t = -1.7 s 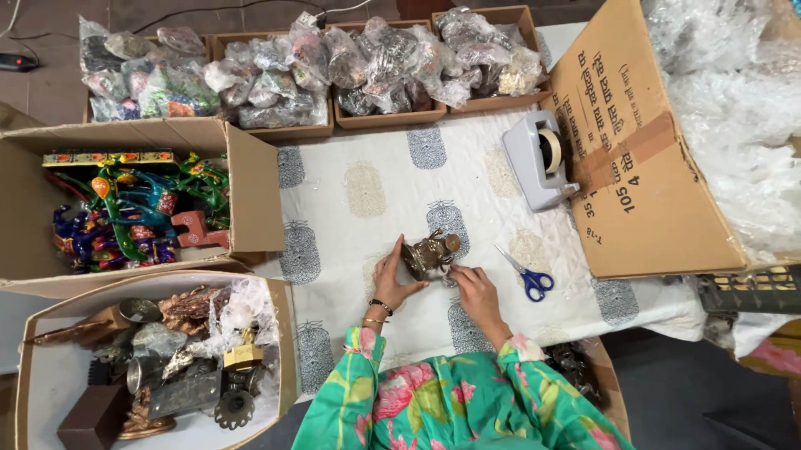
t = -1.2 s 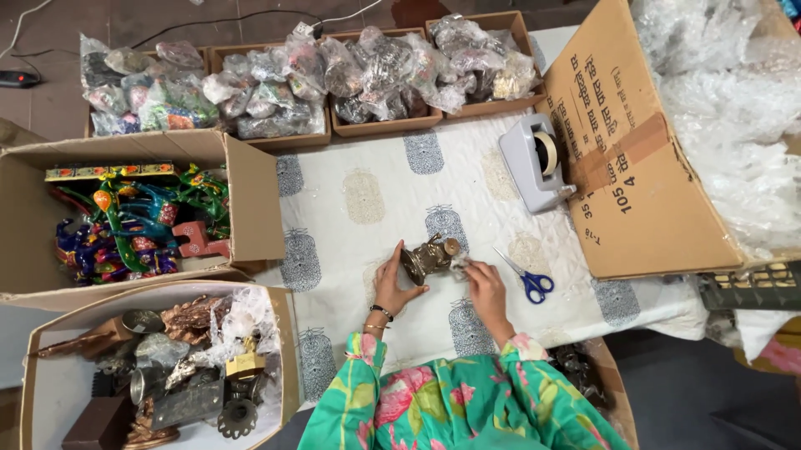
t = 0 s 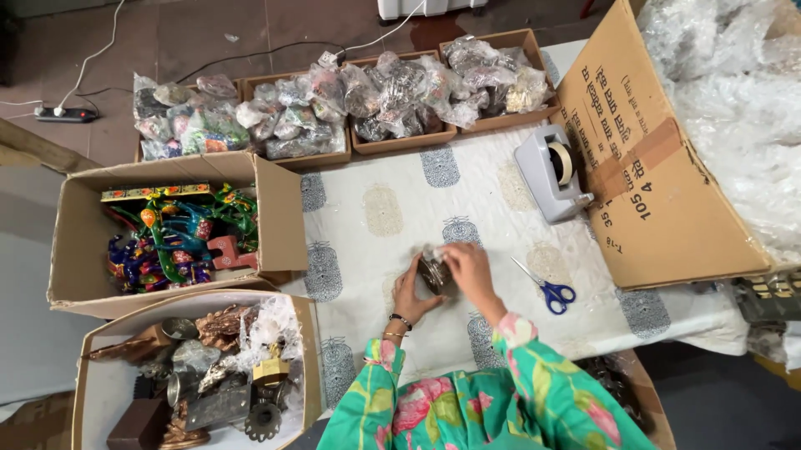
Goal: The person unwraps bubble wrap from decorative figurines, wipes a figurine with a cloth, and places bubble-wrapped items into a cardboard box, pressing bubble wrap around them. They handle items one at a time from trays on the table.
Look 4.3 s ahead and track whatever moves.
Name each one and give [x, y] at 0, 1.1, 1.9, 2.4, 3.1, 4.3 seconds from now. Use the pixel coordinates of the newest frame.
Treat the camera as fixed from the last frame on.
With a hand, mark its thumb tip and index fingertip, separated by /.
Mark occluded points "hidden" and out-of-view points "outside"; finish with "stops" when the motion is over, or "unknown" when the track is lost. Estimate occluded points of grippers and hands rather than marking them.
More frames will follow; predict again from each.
bronze figurine: [434, 270] [443, 265] [447, 264] [447, 255] [435, 267] [439, 259]
small white wiping cloth: [434, 254] [436, 267] [469, 288] [464, 290] [434, 241] [458, 274]
left hand: [445, 299]/[418, 257] [445, 299]/[414, 256] [446, 283]/[416, 255] [441, 278]/[440, 248] [439, 285]/[423, 250] [440, 286]/[416, 249]
right hand: [444, 254]/[440, 247] [456, 283]/[452, 274] [478, 299]/[473, 284] [479, 301]/[472, 284] [448, 263]/[442, 249] [471, 291]/[463, 280]

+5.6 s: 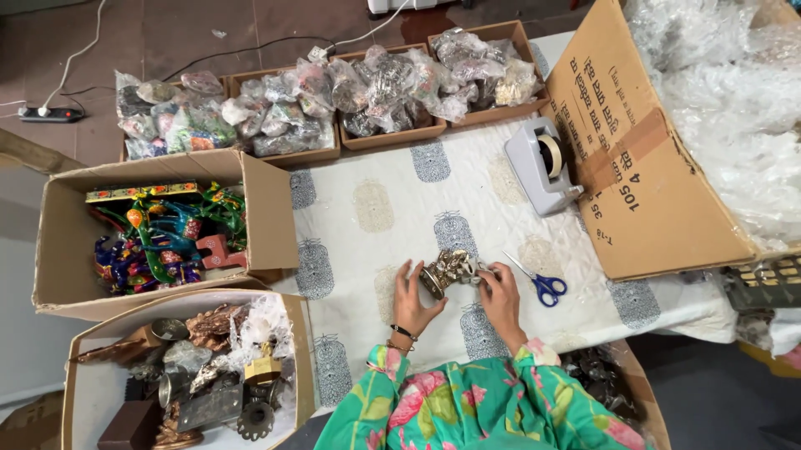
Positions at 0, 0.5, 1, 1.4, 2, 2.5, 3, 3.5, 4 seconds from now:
bronze figurine: [446, 271] [431, 274] [441, 269] [434, 273] [429, 272] [431, 272] [442, 270] [432, 276] [433, 277]
small white wiping cloth: [483, 275] [420, 258] [443, 278] [419, 263] [423, 249] [421, 256] [423, 269] [421, 257] [431, 258]
right hand: [481, 284]/[479, 273] [443, 268]/[435, 257] [458, 289]/[452, 279] [446, 280]/[435, 270] [440, 267]/[428, 254] [448, 264]/[437, 260] [450, 295]/[438, 281] [443, 274]/[435, 265] [452, 271]/[444, 261]

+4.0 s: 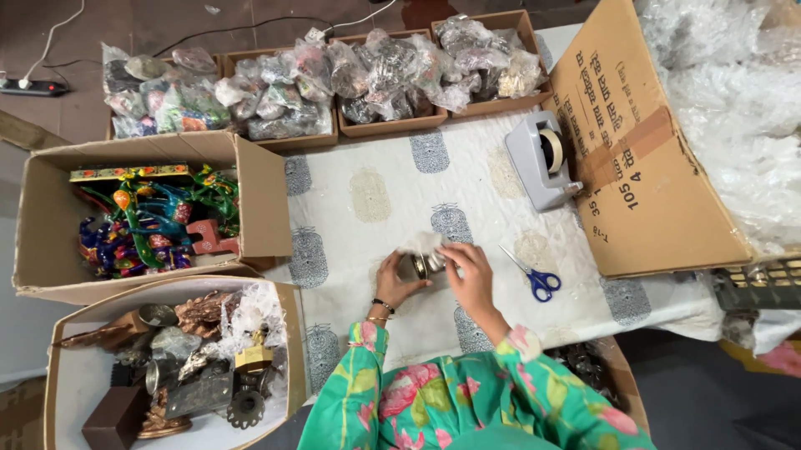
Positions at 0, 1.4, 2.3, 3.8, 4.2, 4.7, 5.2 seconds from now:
small white wiping cloth: [427, 245] [424, 247] [441, 249] [448, 241] [452, 241] [460, 273] [443, 236]
right hand: [448, 259]/[440, 248] [449, 259]/[442, 253] [460, 258]/[454, 250] [472, 234]/[461, 230] [472, 246]/[463, 238] [472, 286]/[474, 273] [451, 241]/[449, 228]

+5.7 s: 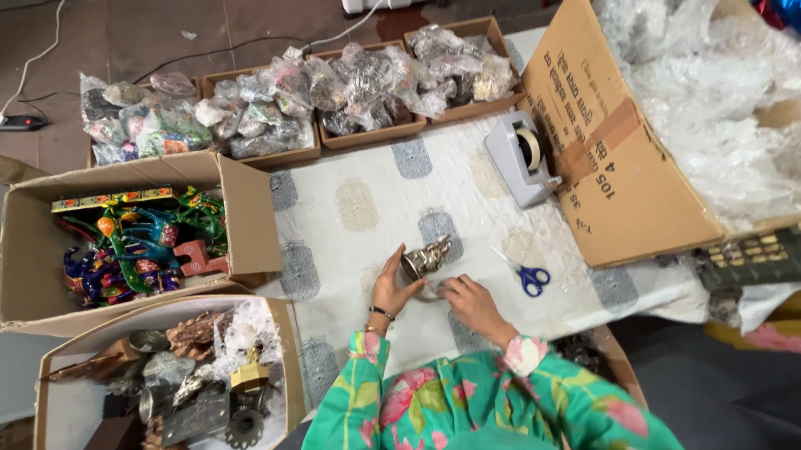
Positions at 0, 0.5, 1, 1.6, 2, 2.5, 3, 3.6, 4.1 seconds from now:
small white wiping cloth: [433, 291] [424, 262] [407, 270] [462, 239] [440, 252] [433, 253] [454, 233] [429, 290] [443, 250]
left hand: [426, 285]/[401, 245] [424, 289]/[405, 250] [419, 279]/[399, 244] [424, 276]/[401, 244] [422, 275]/[400, 243] [421, 275]/[398, 243] [428, 279]/[401, 247] [415, 264]/[400, 262] [418, 274]/[396, 259]
right hand: [454, 304]/[442, 297] [443, 277]/[426, 265] [422, 269]/[416, 258] [475, 241]/[468, 236] [459, 251]/[447, 241] [445, 261]/[430, 247] [465, 235]/[459, 227] [459, 303]/[441, 293] [464, 269]/[449, 249]

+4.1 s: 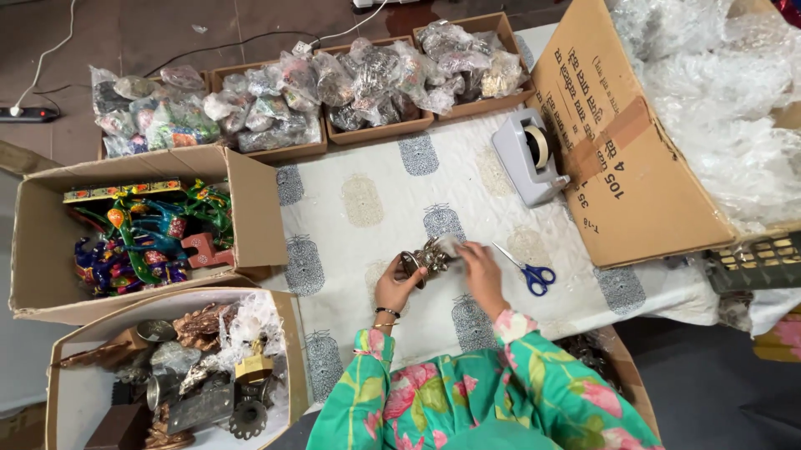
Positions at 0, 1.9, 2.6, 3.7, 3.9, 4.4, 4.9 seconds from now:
bronze figurine: [427, 259] [409, 265] hidden hidden hidden [480, 215] [480, 215]
small white wiping cloth: [449, 246] [546, 214] stops
left hand: [424, 270]/[402, 256] [409, 265]/[412, 256] [535, 160]/[547, 148] [676, 235]/[667, 231] [694, 218]/[682, 215] [734, 200]/[735, 191] [683, 165]/[681, 139]
right hand: [470, 266]/[455, 246] [675, 179]/[682, 126] [707, 103]/[702, 74] [701, 107]/[693, 74] [703, 104]/[697, 71] [703, 102]/[703, 65] [705, 111]/[689, 73]

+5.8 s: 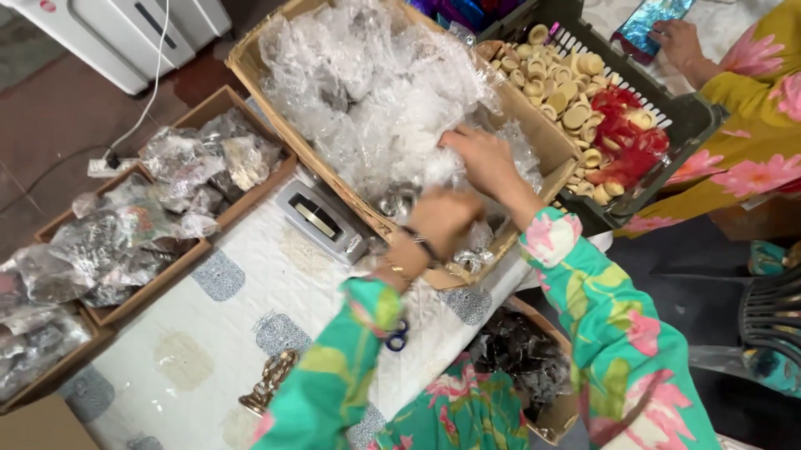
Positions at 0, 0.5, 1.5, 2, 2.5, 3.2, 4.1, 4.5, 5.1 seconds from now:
small piece of bubble wrap: hidden hidden hidden [475, 226] [466, 208] [474, 230] [474, 216] [466, 217] [525, 213]
left hand: [462, 221]/[472, 212] [414, 187]/[424, 172] [433, 184]/[428, 159] [418, 177]/[413, 159] [409, 183]/[406, 166] [414, 176]/[406, 158] [422, 185]/[414, 166] stops
right hand: [466, 156]/[442, 146] [443, 173]/[441, 129] [460, 157]/[439, 123] [500, 204]/[488, 204] [495, 201]/[475, 179] [502, 220]/[498, 217] [492, 211]/[492, 205] [482, 212]/[489, 212] [515, 182]/[511, 176]

